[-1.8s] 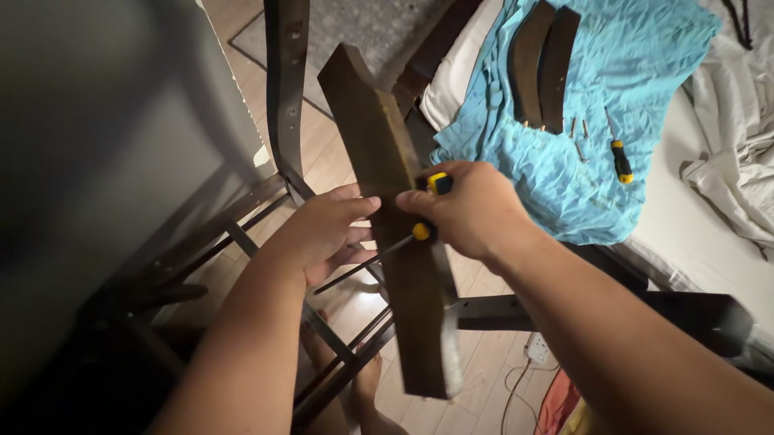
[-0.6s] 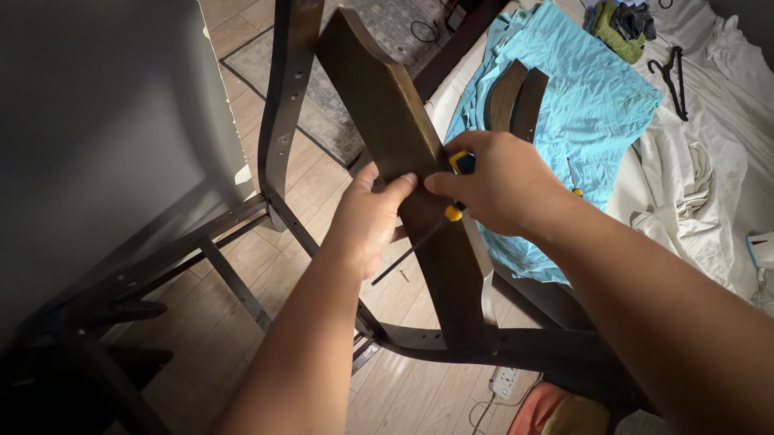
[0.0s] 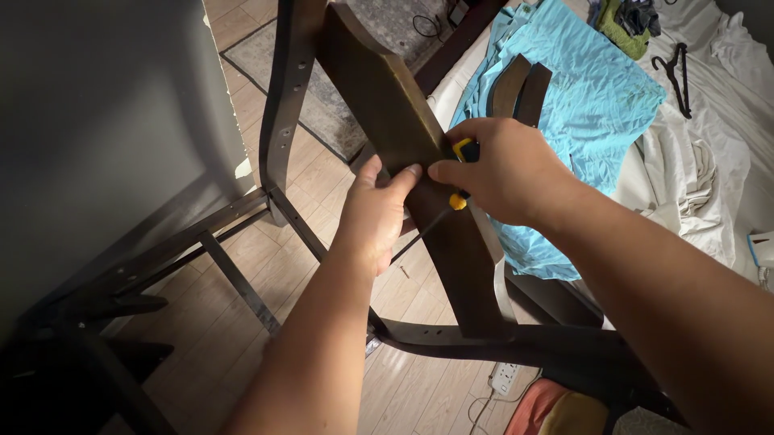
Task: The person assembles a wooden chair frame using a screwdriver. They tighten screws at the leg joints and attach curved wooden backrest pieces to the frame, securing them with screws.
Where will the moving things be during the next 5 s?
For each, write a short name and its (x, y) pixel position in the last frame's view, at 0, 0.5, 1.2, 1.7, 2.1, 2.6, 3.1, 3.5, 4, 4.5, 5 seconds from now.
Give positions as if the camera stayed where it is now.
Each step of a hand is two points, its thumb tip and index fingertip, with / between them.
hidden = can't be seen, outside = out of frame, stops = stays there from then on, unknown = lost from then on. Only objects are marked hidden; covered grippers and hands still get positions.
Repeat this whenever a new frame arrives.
brown wooden backrest slat with paired dowels: (423, 175) (419, 172) (414, 177) (463, 124) (567, 97) (583, 178) (598, 180) (564, 165) (548, 158) (541, 152) (541, 152)
arched brown wooden backrest slat: (505, 94) (505, 94) (505, 94) (505, 94) (505, 94) (505, 94) (505, 94) (513, 80) (493, 97) (492, 90) (492, 90)
yellow and black screwdriver: (458, 201) (453, 197) (446, 201) (495, 159) (595, 126) (612, 200) (618, 195) (578, 179) (557, 177) (570, 174) (595, 182)
left hand: (416, 165)/(402, 149) (411, 164)/(397, 148) (405, 172)/(397, 155) (418, 142)/(394, 128) (526, 87)/(515, 96) (548, 134)/(537, 138) (564, 155)/(550, 154) (498, 136)/(486, 130) (491, 138)/(471, 136) (511, 147)/(506, 119) (524, 150)/(496, 118)
right hand: (432, 175)/(455, 146) (428, 172)/(450, 137) (423, 179)/(442, 146) (485, 124)/(503, 106) (609, 81)/(606, 86) (626, 168)/(613, 166) (630, 172)/(620, 177) (585, 162)/(579, 166) (564, 161)/(558, 167) (572, 163)/(570, 162) (594, 164)/(587, 165)

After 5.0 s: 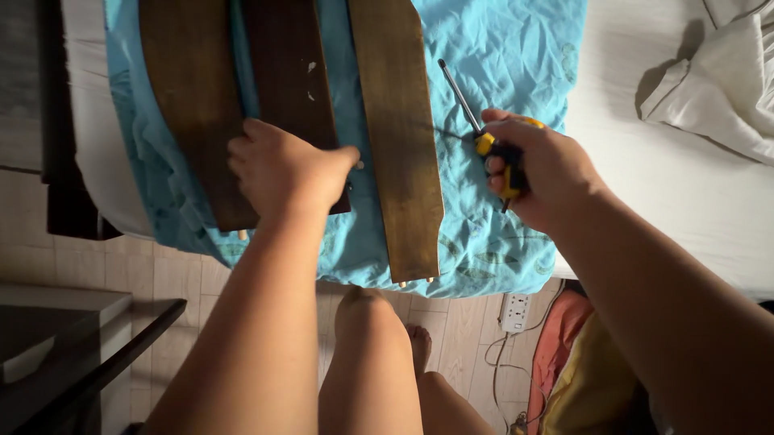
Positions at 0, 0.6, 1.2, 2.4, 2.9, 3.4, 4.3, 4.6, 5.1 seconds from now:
dark scuffed wooden backrest slat: (288, 73) (359, 237) outside outside outside outside outside outside outside
yellow and black screwdriver: (508, 163) (489, 283) outside outside outside outside outside outside outside
left hand: (347, 159)/(252, 132) (452, 348)/(328, 254) outside outside outside outside outside outside outside
right hand: (491, 124)/(482, 116) (448, 297)/(431, 248) outside outside outside outside outside outside outside

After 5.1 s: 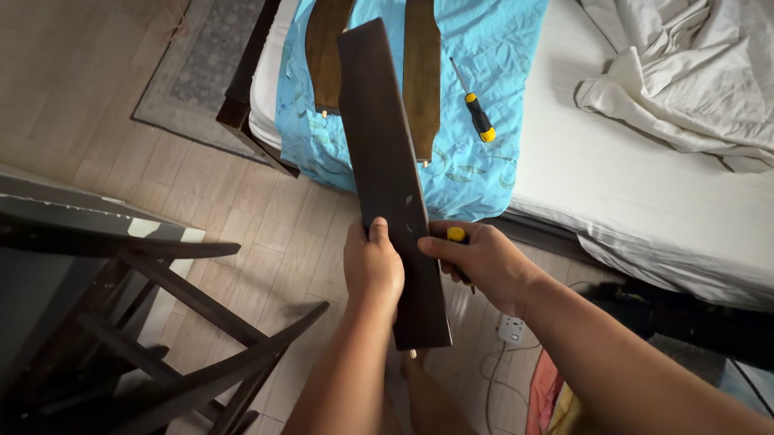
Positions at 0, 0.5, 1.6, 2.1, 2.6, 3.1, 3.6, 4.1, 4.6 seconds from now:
dark scuffed wooden backrest slat: (388, 184) (383, 217) (367, 198) (365, 219) (323, 230) (149, 254) (115, 300) (86, 297) (76, 311)
yellow and black screwdriver: (456, 237) (447, 263) (438, 271) (450, 219) (425, 232) (279, 259) (226, 333) (203, 332) (217, 380)
left hand: (378, 217)/(379, 218) (386, 244)/(377, 243) (398, 173)/(329, 160) (370, 261)/(361, 189) (290, 236)/(287, 184) (19, 286)/(51, 274) (150, 294)/(129, 287) (135, 305)/(144, 285) (137, 344)/(130, 309)
right hand: (424, 244)/(415, 236) (418, 271)/(411, 276) (408, 284)/(412, 258) (432, 187)/(413, 211) (386, 235)/(391, 245) (239, 277)/(246, 263) (186, 352)/(194, 310) (168, 357)/(172, 319) (185, 378)/(205, 379)

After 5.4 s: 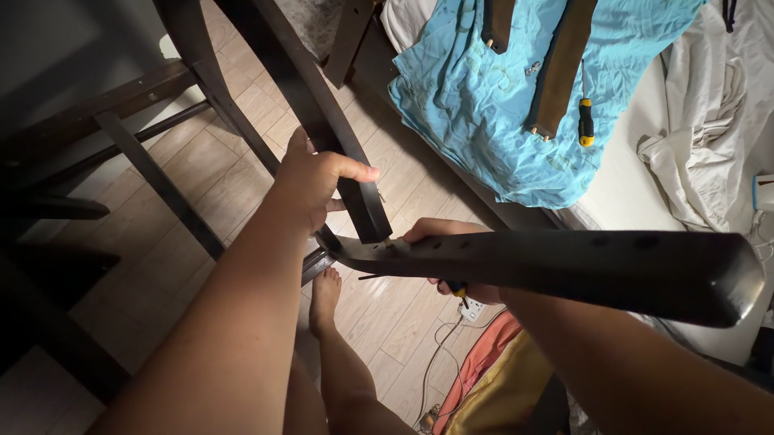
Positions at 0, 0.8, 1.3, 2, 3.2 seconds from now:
dark scuffed wooden backrest slat: (314, 109) (312, 106) (312, 110) (303, 98) (313, 88)
yellow and black screwdriver: (455, 286) (428, 236) (412, 206) (435, 145) (351, 108)
left hand: (371, 175)/(338, 133) (373, 183)/(312, 146) (374, 184)/(327, 144) (372, 181)/(337, 145) (196, 11)/outside
right hand: (420, 246)/(406, 248) (414, 252)/(390, 235) (380, 232)/(390, 213) (404, 178)/(385, 165) (328, 129)/(352, 118)

